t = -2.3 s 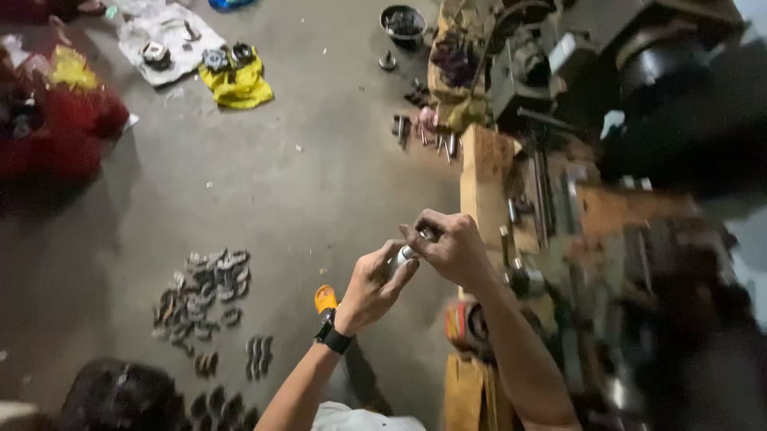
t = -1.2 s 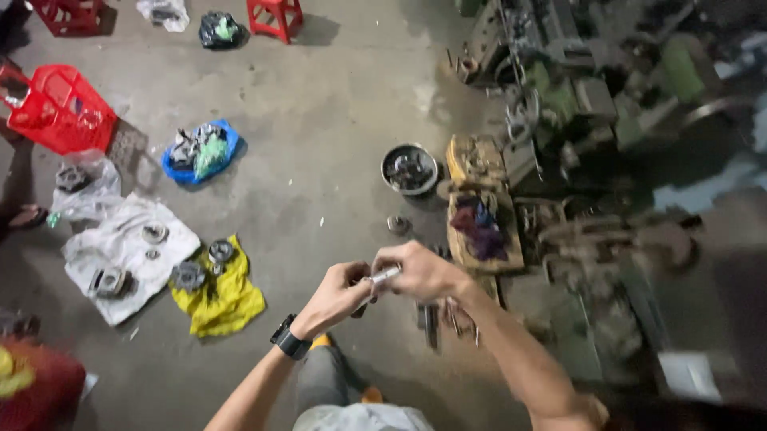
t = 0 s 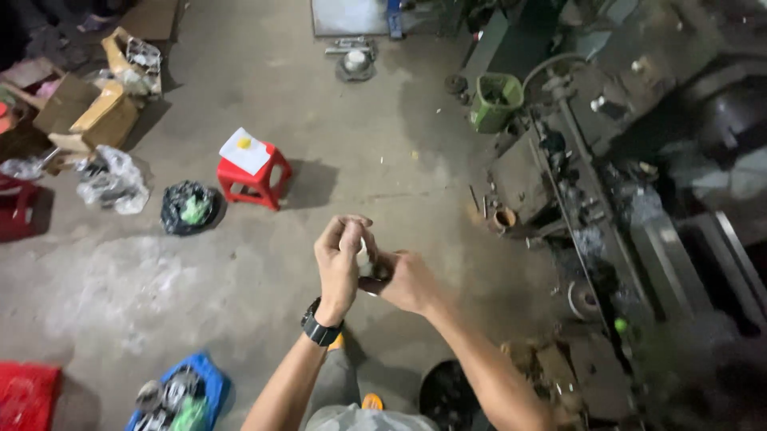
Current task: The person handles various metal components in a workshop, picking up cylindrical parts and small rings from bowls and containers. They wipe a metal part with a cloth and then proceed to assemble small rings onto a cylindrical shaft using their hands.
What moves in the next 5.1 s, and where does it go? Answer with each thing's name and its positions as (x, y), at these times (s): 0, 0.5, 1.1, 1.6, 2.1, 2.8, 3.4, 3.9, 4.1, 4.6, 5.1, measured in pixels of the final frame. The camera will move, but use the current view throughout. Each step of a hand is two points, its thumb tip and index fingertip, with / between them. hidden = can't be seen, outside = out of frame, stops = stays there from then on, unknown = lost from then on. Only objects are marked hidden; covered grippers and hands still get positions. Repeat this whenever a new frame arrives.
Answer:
long white plastic tube: (363, 257) outside outside outside outside outside outside outside stops
short white tube cap: hidden (370, 153) outside hidden hidden hidden hidden hidden hidden hidden hidden
shiny cylindrical steel pin: (381, 271) (382, 110) outside outside hidden hidden hidden outside outside outside outside
left hand: (354, 224)/(367, 225) (322, 153)/(319, 122) (329, 22)/(331, 6) outside/(349, 1) (365, 40)/(367, 47) outside/(401, 4) (397, 27)/(396, 34) outside outside outside outside
right hand: (363, 284)/(374, 271) (376, 112)/(375, 113) outside outside outside (476, 14)/(481, 9) (472, 40)/(475, 42) outside outside outside outside

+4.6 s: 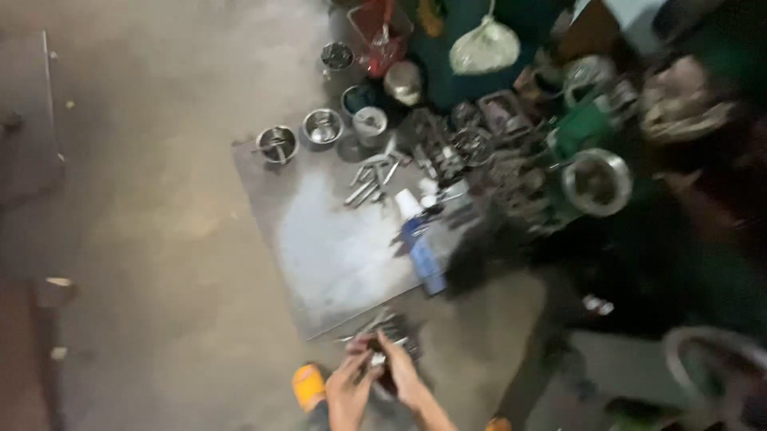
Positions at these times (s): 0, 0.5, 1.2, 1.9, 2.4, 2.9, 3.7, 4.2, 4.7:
shiny cylindrical steel pin: (378, 358) (364, 261) (396, 179) hidden hidden (419, 135) hidden hidden hidden
steel connecting rod: (372, 121) (372, 121) (372, 121) (372, 121) (386, 132) (371, 136) (383, 149) stops
left hand: (377, 370)/(369, 354) (359, 264)/(360, 256) (368, 155)/(369, 156) (384, 31)/(393, 41) (380, 122)/(386, 113) (376, 117)/(380, 114) (393, 144)/(398, 132) stops
right hand: (384, 327)/(361, 335) (369, 244)/(353, 246) (403, 166)/(399, 166) (409, 141)/(404, 144) (398, 129)/(395, 131) (428, 132)/(423, 133) (480, 182)/(481, 185) (473, 176)/(479, 173) (486, 180)/(491, 175)

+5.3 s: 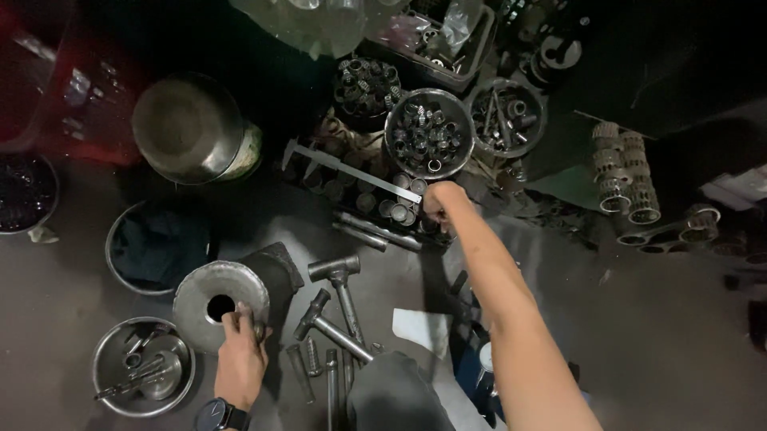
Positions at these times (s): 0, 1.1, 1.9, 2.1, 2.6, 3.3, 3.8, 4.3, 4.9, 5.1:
shiny cylindrical steel pin: hidden hidden hidden (320, 249) (263, 312) (237, 333) (227, 349) (236, 333) (216, 367) (215, 368)
steel connecting rod: (255, 328) hidden hidden (240, 329) (201, 392) (179, 396) (178, 401) (201, 388) (178, 410) (160, 430)
small needle bearing ring: hidden hidden hidden hidden hidden (195, 348) (205, 355) (224, 339) (200, 374) (193, 381)
left hand: (260, 335)/(244, 301) (253, 334)/(239, 304) (256, 339)/(249, 305) (265, 315)/(235, 305) (175, 358)/(197, 333) (191, 367)/(197, 335) (207, 369)/(209, 339) (173, 363)/(204, 327) (174, 387)/(185, 341) (162, 397)/(172, 357)
right hand: (445, 218)/(444, 222) (445, 216)/(446, 221) (423, 202)/(427, 200) (326, 255)/(325, 255) (267, 309)/(264, 310) (242, 348)/(231, 322) (240, 359)/(223, 339) (240, 349)/(232, 323) (223, 378)/(211, 357) (221, 379)/(209, 358)

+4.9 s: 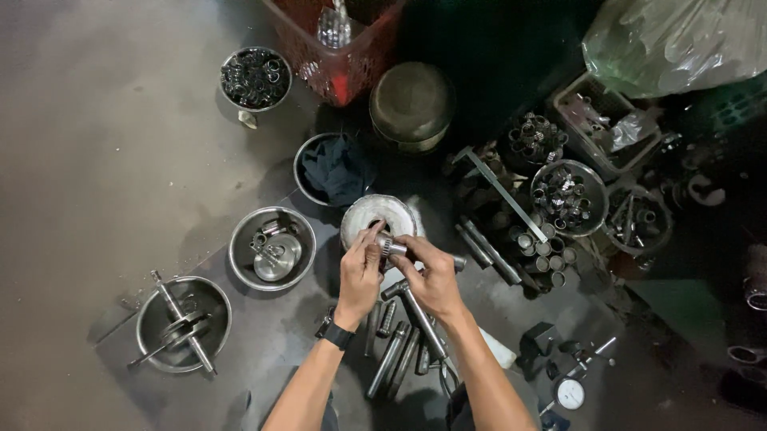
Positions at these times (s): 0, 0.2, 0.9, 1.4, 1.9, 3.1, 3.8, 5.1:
left hand: (376, 240)/(383, 221) (379, 238)/(385, 222) (368, 249)/(387, 257) (369, 247)/(372, 284) (354, 240)/(375, 242) (377, 242)/(378, 221) (377, 256)/(377, 232) (380, 261)/(380, 240)
right hand: (396, 258)/(399, 239) (397, 257)/(398, 238) (399, 249)/(396, 233) (397, 259)/(389, 241) (391, 263)/(387, 247) (549, 265)/(547, 262) (511, 264)/(519, 266) (490, 260)/(496, 258)

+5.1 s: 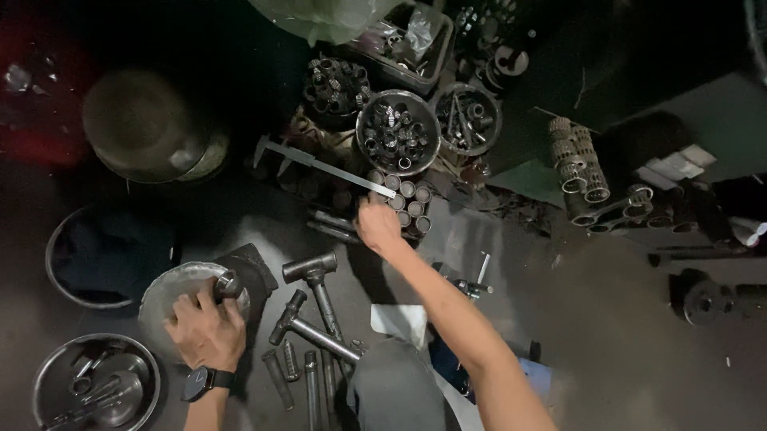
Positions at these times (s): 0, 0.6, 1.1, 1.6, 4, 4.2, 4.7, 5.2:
upturned tarnished steel bowl: (146, 125) (146, 125) (146, 125) (146, 125) (146, 125) (146, 125) (146, 125) (175, 81)
left hand: (229, 300)/(212, 280) (230, 300)/(212, 282) (230, 303)/(214, 285) (232, 305)/(213, 285) outside/(288, 402) (288, 318)/(226, 260) (255, 308)/(201, 251) (252, 307)/(196, 254)
right hand: (358, 213)/(364, 207) (387, 193)/(391, 183) (365, 238)/(369, 229) (377, 233)/(378, 228) (479, 342)/(473, 336) (382, 237)/(380, 229) (275, 101)/(278, 102) (252, 94)/(253, 100)

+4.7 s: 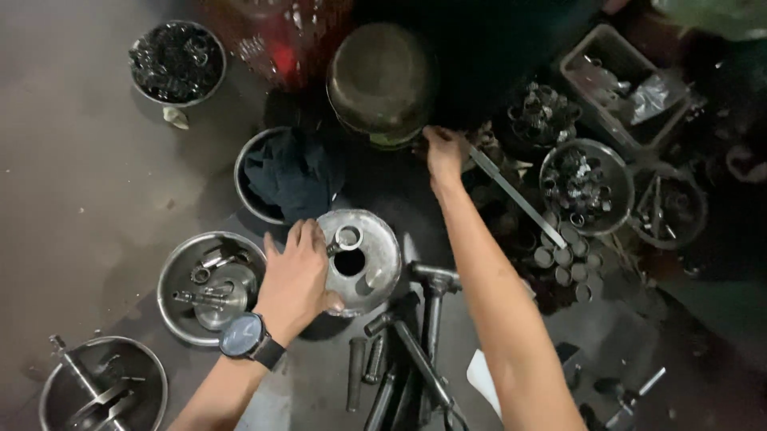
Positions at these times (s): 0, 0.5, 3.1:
left hand: (337, 305)/(318, 230) (333, 303)/(312, 230) outside
right hand: (428, 127)/(429, 129) (410, 114)/(406, 119) unknown

